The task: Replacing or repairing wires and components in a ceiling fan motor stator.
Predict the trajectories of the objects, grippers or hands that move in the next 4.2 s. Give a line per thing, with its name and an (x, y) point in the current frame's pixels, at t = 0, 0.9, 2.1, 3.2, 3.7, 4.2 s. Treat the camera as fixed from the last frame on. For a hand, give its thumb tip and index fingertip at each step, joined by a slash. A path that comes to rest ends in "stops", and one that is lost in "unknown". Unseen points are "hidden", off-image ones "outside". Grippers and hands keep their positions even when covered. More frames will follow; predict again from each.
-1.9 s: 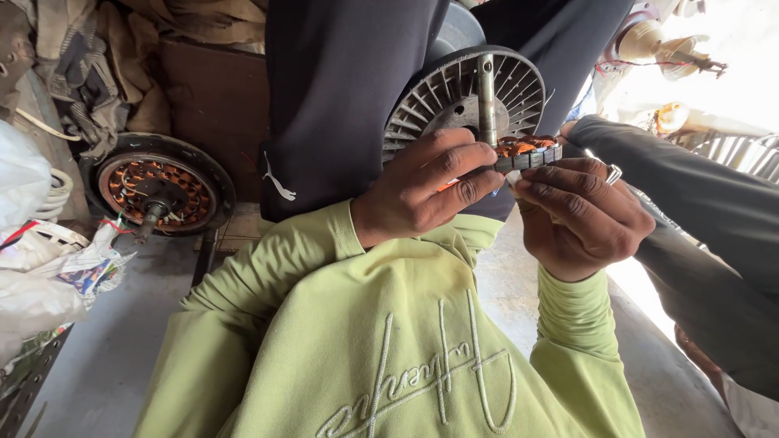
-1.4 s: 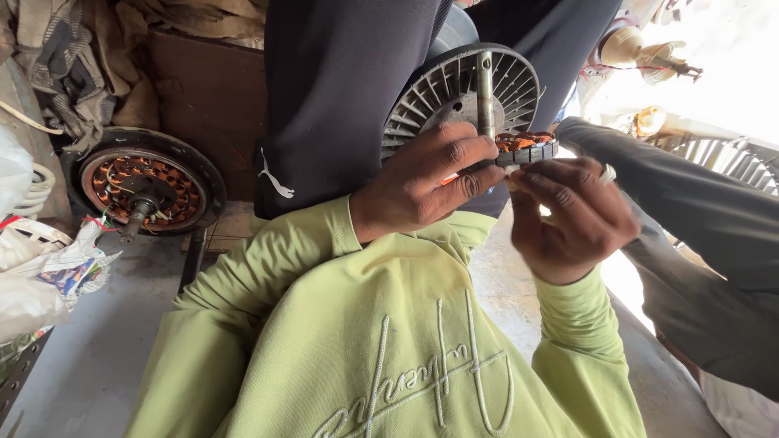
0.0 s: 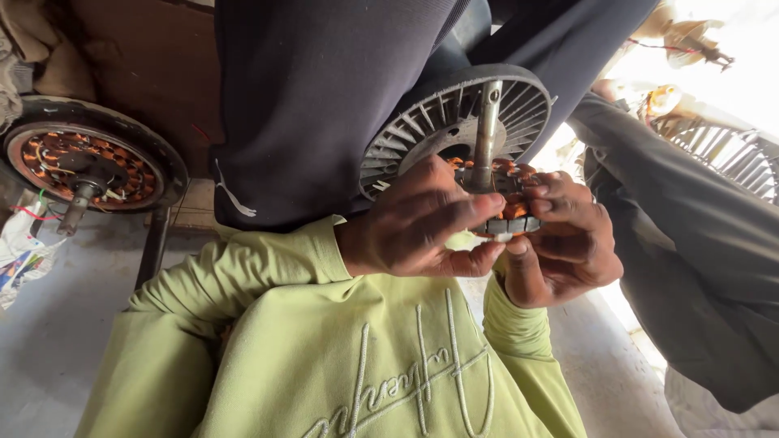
copper-wound fan stator with steel shaft: (487, 201) (529, 262) (550, 419) (560, 258) (566, 258) (545, 238)
small white insulation strip: hidden hidden (501, 285) (538, 236) (541, 236) (534, 244)
left hand: (498, 246)/(491, 193) (509, 272)/(518, 238) (497, 305)/(497, 284) (488, 225)/(516, 223) (489, 222)/(525, 221) (527, 250)/(554, 184)
right hand: (507, 240)/(528, 243) (540, 250)/(551, 251) (508, 280)/(529, 296) (545, 239)/(557, 248) (540, 235)/(557, 243) (530, 244)/(553, 223)

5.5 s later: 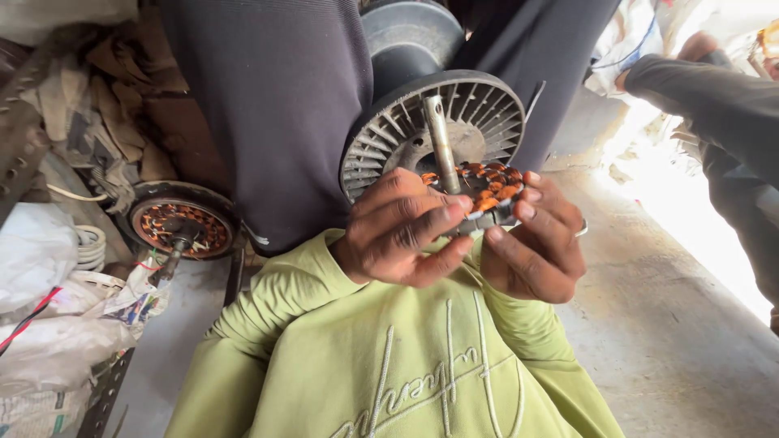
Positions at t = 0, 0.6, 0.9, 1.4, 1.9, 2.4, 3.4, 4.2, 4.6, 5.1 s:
copper-wound fan stator with steel shaft: (467, 201) (487, 173) stops
orange-handled scissors: (439, 233) (439, 233) (439, 233) (439, 233) (439, 233) (452, 223) (461, 311) (453, 276) (457, 220) (450, 207)
small white insulation strip: hidden hidden hidden (450, 290) (445, 305) (448, 337) (452, 338) (449, 323) (427, 314) (447, 274)
left hand: (468, 238)/(462, 208) (508, 238)/(556, 218) (469, 297)/(479, 312) (453, 302)/(450, 288) (444, 307)/(438, 301) (442, 339)/(438, 329) (450, 343)/(447, 335) (450, 333)/(439, 326) (423, 317)/(420, 306) (443, 278)/(433, 268)
right hand: (483, 225)/(498, 235) (463, 222)/(473, 214) (461, 225)/(467, 222) (456, 288)/(477, 263) (458, 300)/(506, 294) (462, 240)/(472, 216) (466, 349)/(453, 312) (466, 320)/(458, 279) (468, 255)/(478, 228) (456, 256)/(461, 245)

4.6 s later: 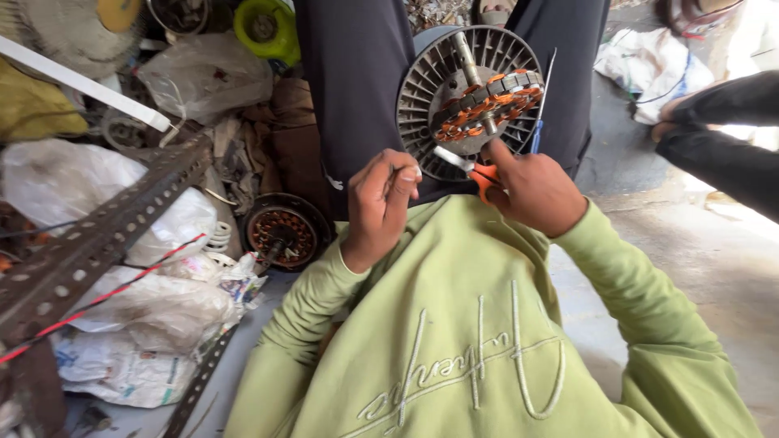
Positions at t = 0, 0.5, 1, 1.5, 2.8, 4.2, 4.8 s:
copper-wound fan stator with steel shaft: (487, 106) (487, 106) (487, 106) (487, 106) (460, 114) (457, 137) (449, 139)
orange-handled scissors: (473, 170) (454, 177) stops
small white insulation strip: (417, 174) (445, 170) (459, 171) (452, 175) (428, 104) (427, 123) hidden
left hand: (410, 166)/(415, 175) (441, 171)/(435, 171) (452, 175)/(450, 173) (443, 168)/(438, 159) (435, 134)/(436, 116) (430, 131)/(396, 84) (417, 123)/(397, 95)
right hand: (486, 194)/(490, 168) (470, 187)/(470, 174) (463, 175)/(473, 164) (465, 175)/(480, 156) (435, 105)/(428, 100) (433, 127)/(461, 109) (436, 126)/(469, 125)

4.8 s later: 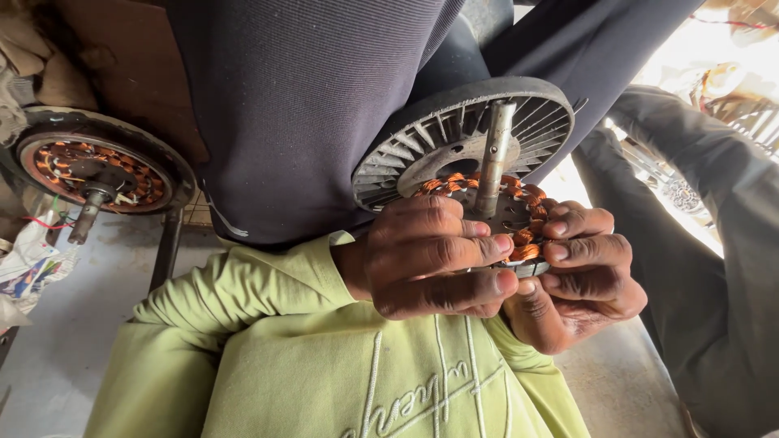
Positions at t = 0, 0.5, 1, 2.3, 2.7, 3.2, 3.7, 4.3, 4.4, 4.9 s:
copper-wound fan stator with steel shaft: (487, 225) (499, 233) (519, 245) (494, 217) (492, 208) (493, 207) (476, 234) (470, 226) (469, 220) (467, 220)
small white insulation strip: hidden hidden hidden (525, 282) (514, 275) (507, 270) (490, 283) (485, 279) (488, 274) (487, 269)
left hand: (501, 291)/(514, 280) (509, 284)/(531, 273) (489, 318)/(498, 304) (478, 282)/(487, 283) (474, 257)/(491, 261) (478, 261)/(500, 261) (468, 286)/(495, 274) (484, 287)/(470, 223) (487, 280)/(474, 224) (490, 269)/(437, 247)
right hand: (515, 287)/(548, 290) (525, 280)/(550, 272) (461, 235)/(464, 229) (536, 280)/(542, 294) (522, 265)/(531, 281) (507, 263)/(520, 278) (490, 283)/(529, 272) (498, 282)/(572, 268) (502, 280)/(580, 268) (500, 275)/(574, 270)

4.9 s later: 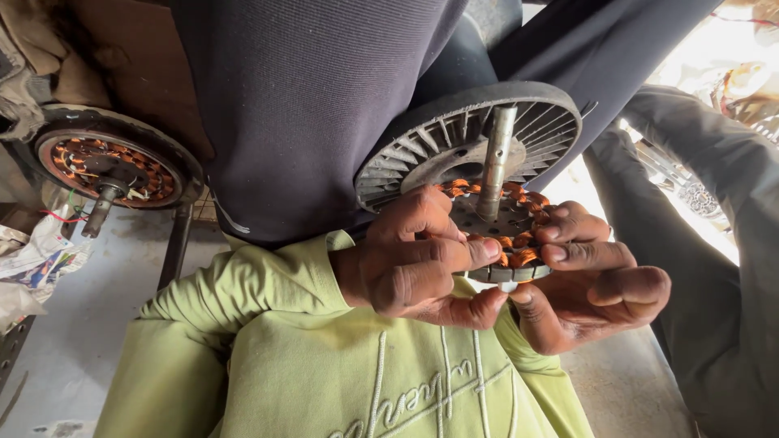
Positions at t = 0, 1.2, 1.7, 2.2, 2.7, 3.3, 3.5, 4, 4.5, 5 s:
copper-wound fan stator with steel shaft: (487, 231) (509, 249) (539, 313) (533, 320) stops
orange-handled scissors: (451, 209) (451, 209) (451, 209) (447, 199) (460, 232) (441, 220) (446, 219) (450, 211) stops
left hand: (511, 287)/(455, 266) (515, 301)/(488, 301) (552, 388)/(588, 399) (330, 375)/(335, 365) outside outside outside outside outside outside
right hand: (522, 293)/(604, 291) (546, 296)/(618, 296) (520, 280)/(529, 279) (480, 273)/(489, 262) (501, 318)/(523, 318) (486, 301)/(502, 298) (483, 305)/(500, 299) (477, 301)/(497, 292) (474, 299)/(494, 289) (473, 297)/(494, 287)

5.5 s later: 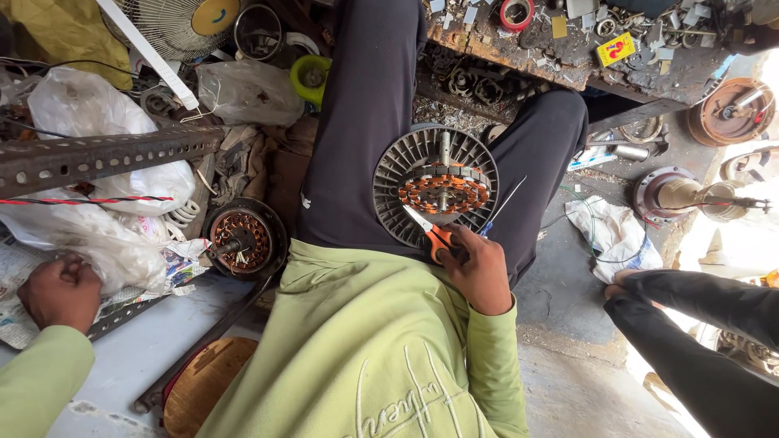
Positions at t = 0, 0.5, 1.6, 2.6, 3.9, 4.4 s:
orange-handled scissors: (433, 231) (427, 228) (410, 226) (418, 212) (439, 217) (436, 224)
left hand: (92, 270)/(86, 270) (101, 269)/(93, 274) (57, 256)/(53, 251) (421, 222)/(438, 195) (416, 226)/(416, 220) (424, 216)/(420, 222)
right hand: (439, 255)/(446, 226) (437, 250)/(443, 220) (434, 244)/(437, 219) (431, 225)/(449, 215) (429, 227)/(449, 209) (425, 230)/(447, 213)

